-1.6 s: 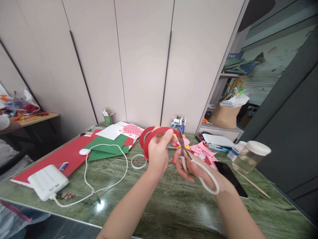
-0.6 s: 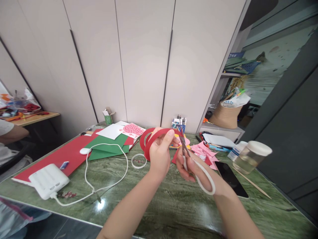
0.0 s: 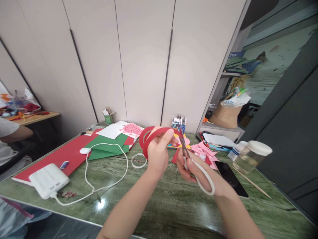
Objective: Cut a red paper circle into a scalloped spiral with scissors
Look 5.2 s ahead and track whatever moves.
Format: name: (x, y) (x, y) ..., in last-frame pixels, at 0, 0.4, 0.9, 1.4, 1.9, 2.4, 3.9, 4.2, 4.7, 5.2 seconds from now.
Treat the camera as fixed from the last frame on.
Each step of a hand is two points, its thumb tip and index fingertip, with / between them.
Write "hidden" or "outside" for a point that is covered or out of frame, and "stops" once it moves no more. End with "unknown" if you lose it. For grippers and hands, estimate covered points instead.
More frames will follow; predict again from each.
white-handled scissors: (191, 159) (191, 161) (193, 164) (193, 165) (194, 169) (193, 173) (190, 166) (189, 164) (209, 162) (189, 165)
red paper spiral: (153, 137) (153, 135) (152, 133) (151, 133) (150, 136) (151, 136) (149, 135) (150, 134) (159, 146) (166, 165)
left hand: (173, 129)/(171, 135) (174, 129)/(170, 136) (174, 130)/(170, 136) (173, 128)/(170, 136) (172, 135)/(168, 142) (172, 141)/(168, 144) (169, 132)/(164, 139) (170, 131)/(166, 137) (178, 146)/(174, 152) (181, 165)/(178, 171)
right hand: (185, 159)/(183, 169) (185, 162)/(186, 171) (186, 166)/(186, 173) (186, 167)/(188, 175) (186, 175)/(190, 181) (182, 182)/(192, 184) (185, 170)/(183, 176) (185, 169)/(178, 173) (199, 163)/(197, 167) (178, 170)/(184, 169)

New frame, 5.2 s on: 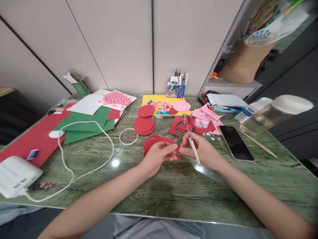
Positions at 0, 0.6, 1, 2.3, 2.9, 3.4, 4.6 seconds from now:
white-handled scissors: (191, 142) (193, 140) (187, 147) (195, 158) (193, 161) (193, 167) (194, 174)
red paper spiral: (159, 145) (163, 145) (169, 156) (163, 151) (165, 153) (166, 154) (174, 159)
left hand: (180, 144)/(175, 150) (174, 163)/(168, 170) (175, 155)/(174, 143) (161, 139)/(159, 138) (166, 145)/(166, 144) (168, 150)/(169, 150) (169, 157)/(171, 158)
right hand: (176, 150)/(184, 146) (182, 147)/(188, 143) (179, 153)/(183, 147) (191, 161)/(177, 156) (186, 162)/(184, 173) (187, 170)/(186, 178) (187, 183)/(194, 187)

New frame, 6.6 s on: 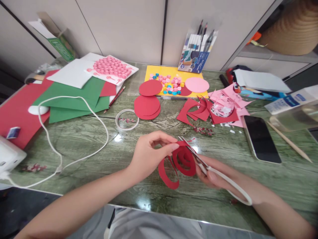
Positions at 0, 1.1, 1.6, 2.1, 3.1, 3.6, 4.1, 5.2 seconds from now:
white-handled scissors: (209, 168) (210, 165) (210, 167) (211, 173) (209, 183) (207, 185) hidden (214, 170)
red paper spiral: (179, 161) (180, 155) (178, 153) (178, 156) (175, 166) (176, 170) (175, 163) (174, 157)
left hand: (179, 146)/(176, 145) (178, 143)/(174, 135) (176, 141)/(172, 139) (174, 145)/(172, 141) (172, 162)/(172, 159) (171, 167)/(172, 164) (172, 161)/(172, 157) (178, 144)/(171, 141)
right hand: (205, 172)/(203, 179) (203, 167)/(204, 174) (202, 171)/(207, 177) (205, 180)/(210, 183) (198, 198)/(208, 197) (198, 201)/(207, 201) unknown

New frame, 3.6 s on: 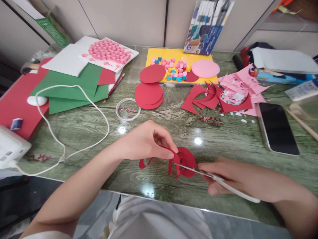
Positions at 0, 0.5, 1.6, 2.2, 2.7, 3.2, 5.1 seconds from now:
white-handled scissors: (214, 177) hidden (224, 162) (219, 162) (215, 169) (209, 173) (219, 159)
red paper spiral: (181, 161) (180, 154) (179, 148) (177, 147) (176, 152) (175, 157) (178, 148)
left hand: (174, 158)/(176, 155) (176, 152)/(176, 148) (183, 134)/(175, 131) (183, 135)/(175, 131) (178, 144)/(178, 141) (176, 151)/(178, 150) (184, 135)/(180, 130)

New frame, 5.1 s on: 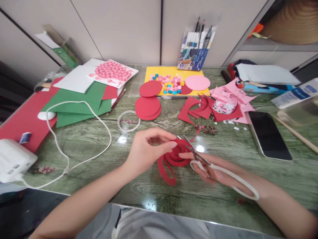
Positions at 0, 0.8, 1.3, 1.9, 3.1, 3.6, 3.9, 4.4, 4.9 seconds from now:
white-handled scissors: (212, 166) (207, 165) (207, 163) (207, 161) (207, 166) (206, 171) (205, 175) (205, 177) (207, 180)
red paper spiral: (175, 157) (176, 155) (176, 154) (177, 150) (176, 146) (173, 148) (162, 158) (160, 165) (158, 167)
left hand: (179, 144)/(175, 139) (179, 144)/(177, 140) (178, 144)/(177, 138) (179, 143)/(177, 132) (168, 133)/(166, 128) (167, 138)/(166, 134) (167, 145)/(168, 141) (166, 151)/(169, 149) (167, 154)/(171, 153)

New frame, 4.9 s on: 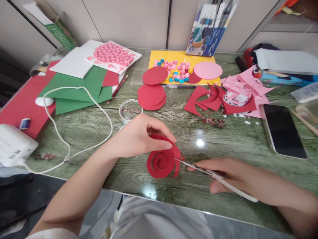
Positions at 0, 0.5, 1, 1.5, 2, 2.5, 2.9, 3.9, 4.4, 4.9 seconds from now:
white-handled scissors: (212, 174) (213, 169) (218, 164) (216, 171) (212, 174) (213, 175) (215, 168) hidden hidden (218, 164)
red paper spiral: (163, 159) (164, 158) (176, 157) (172, 157) (167, 161) (166, 164) (168, 161) (180, 157) (179, 156) (181, 154)
left hand: (173, 146)/(178, 145) (175, 137)/(175, 136) (178, 137)/(174, 133) (179, 140)/(179, 136) (177, 147)/(180, 144) (176, 148)/(180, 147) (179, 141)/(177, 139) (186, 134)/(180, 132) (187, 135)/(179, 139) (189, 136)/(181, 146)
right hand: (207, 185)/(190, 169) (201, 181)/(186, 167) (216, 172)/(195, 164) (213, 184)/(198, 177) (207, 189)/(205, 184) (204, 189)/(206, 184) (212, 183)/(202, 176) unknown

